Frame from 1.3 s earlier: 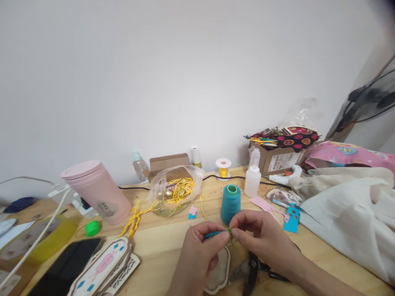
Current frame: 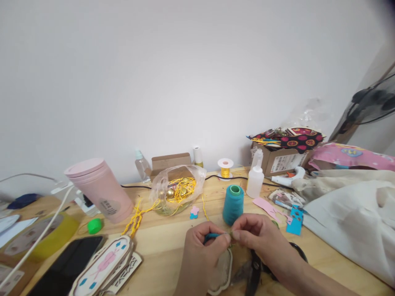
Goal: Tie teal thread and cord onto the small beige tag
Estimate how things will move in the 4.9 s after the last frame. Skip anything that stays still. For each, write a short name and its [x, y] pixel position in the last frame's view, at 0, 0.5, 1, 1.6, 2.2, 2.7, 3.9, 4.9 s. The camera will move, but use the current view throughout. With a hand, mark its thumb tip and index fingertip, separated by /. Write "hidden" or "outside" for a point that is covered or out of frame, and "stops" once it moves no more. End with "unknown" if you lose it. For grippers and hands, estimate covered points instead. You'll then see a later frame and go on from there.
teal thread tassel with green cord: [214, 236] [214, 234] [214, 234] [213, 235] [227, 228] [231, 227] [237, 246] [233, 255]
left hand: [228, 234]/[224, 243] [229, 230]/[224, 239] [229, 227]/[230, 231] [230, 227]/[231, 235] [230, 224]/[229, 238] [233, 229]/[233, 228] [234, 230]/[232, 228] [235, 233]/[233, 236]
right hand: [230, 234]/[233, 238] [230, 234]/[231, 235] [229, 229]/[229, 229] [232, 227]/[231, 232] [235, 227]/[231, 231] [236, 223]/[236, 230] [236, 227]/[236, 232] [236, 231]/[235, 236]

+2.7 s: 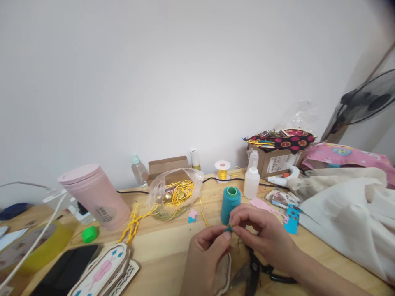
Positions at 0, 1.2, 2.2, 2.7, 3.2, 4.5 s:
teal thread tassel with green cord: [228, 229] [234, 248] [231, 257] [239, 250] [242, 252] [242, 251]
left hand: [231, 230]/[231, 230] [232, 232]/[230, 230] [233, 235]/[231, 238] [232, 234]/[233, 239] [233, 234]/[237, 238] [230, 233]/[231, 237]
right hand: [233, 225]/[234, 232] [233, 229]/[234, 233] [234, 233]/[232, 238] [231, 230]/[232, 233] stops

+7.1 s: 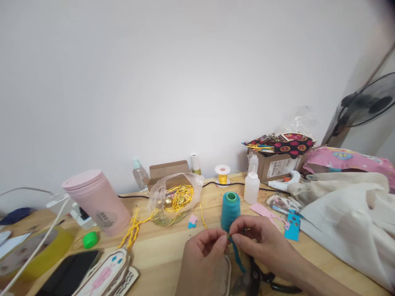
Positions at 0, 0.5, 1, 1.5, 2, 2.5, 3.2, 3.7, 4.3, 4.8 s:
left hand: [231, 235]/[233, 240] [232, 239]/[235, 240] [230, 239]/[232, 237] [232, 240]/[234, 236] [231, 240]/[235, 236] [232, 239]/[233, 236] [228, 237]/[227, 233] [230, 240]/[229, 237] [231, 240]/[229, 236] [234, 243]/[234, 240]
right hand: [231, 236]/[230, 240] [233, 237]/[233, 245] [233, 238]/[230, 244] [233, 237]/[233, 244] [232, 235]/[233, 244] [232, 234]/[231, 243] [233, 234]/[230, 236] [234, 236]/[233, 242] [238, 238]/[237, 246] [242, 241]/[241, 250]

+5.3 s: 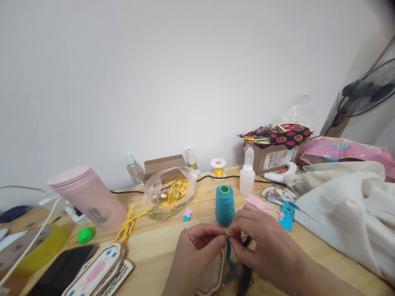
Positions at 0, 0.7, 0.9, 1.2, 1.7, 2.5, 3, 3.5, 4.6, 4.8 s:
teal thread tassel with green cord: [228, 249] [228, 247] [227, 246] [227, 245] [225, 237] [226, 243] [226, 244] [226, 241] [220, 227] [220, 227]
left hand: [227, 237]/[227, 233] [223, 233]/[221, 229] [222, 232]/[220, 228] [222, 234]/[220, 230] [224, 233]/[221, 229] [223, 233]/[221, 229] [222, 232]/[219, 227] [221, 232]/[219, 228] [218, 229]/[213, 220] [215, 228]/[213, 224]
right hand: [236, 234]/[234, 244] [231, 234]/[229, 242] [230, 234]/[226, 239] [230, 230]/[225, 239] [231, 234]/[228, 238] [229, 230]/[227, 239] [227, 231]/[223, 233] [222, 229]/[222, 231] [225, 228]/[221, 232] [224, 228]/[220, 235]

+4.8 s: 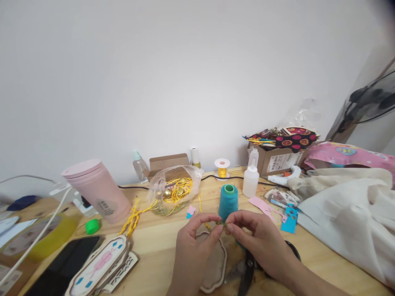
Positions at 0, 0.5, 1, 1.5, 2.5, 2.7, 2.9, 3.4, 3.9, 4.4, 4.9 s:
teal thread tassel with green cord: [224, 224] [224, 224] [223, 223] [222, 222] [222, 222] [222, 222] [223, 223] [222, 224] [217, 241] [224, 227] [226, 227]
left hand: [220, 225]/[218, 221] [223, 229]/[226, 232] [223, 228]/[231, 236] [222, 224]/[228, 224] [221, 220]/[225, 231] [222, 220]/[225, 230] [225, 223]/[227, 228] [222, 225]/[224, 224] [222, 223]/[227, 225] [225, 226]/[225, 233] [226, 226]/[225, 233]
right hand: [228, 225]/[225, 232] [230, 225]/[226, 230] [230, 226]/[226, 232] [227, 228]/[226, 218] [228, 219]/[229, 229] [228, 219]/[231, 228] [232, 216]/[232, 226] [233, 222]/[230, 223] [230, 213]/[231, 226] [230, 216]/[232, 229] [235, 218]/[238, 228]

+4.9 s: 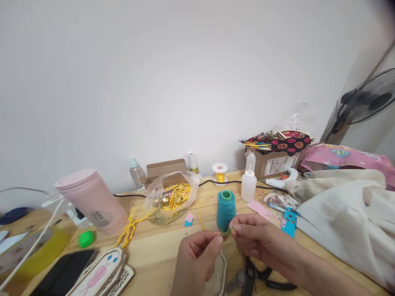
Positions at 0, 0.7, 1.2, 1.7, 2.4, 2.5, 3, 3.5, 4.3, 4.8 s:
teal thread tassel with green cord: [224, 236] [224, 237] [225, 237] [224, 238] [224, 239] [224, 239] [222, 237] [208, 242] [211, 244] [213, 244]
right hand: [233, 226]/[237, 237] [236, 224]/[241, 233] [233, 228]/[238, 235] [234, 227]/[238, 235] [236, 226]/[241, 234] [237, 226]/[242, 234] [239, 226]/[245, 233] [236, 218]/[238, 231] [231, 233]/[226, 236] [230, 231]/[227, 241]

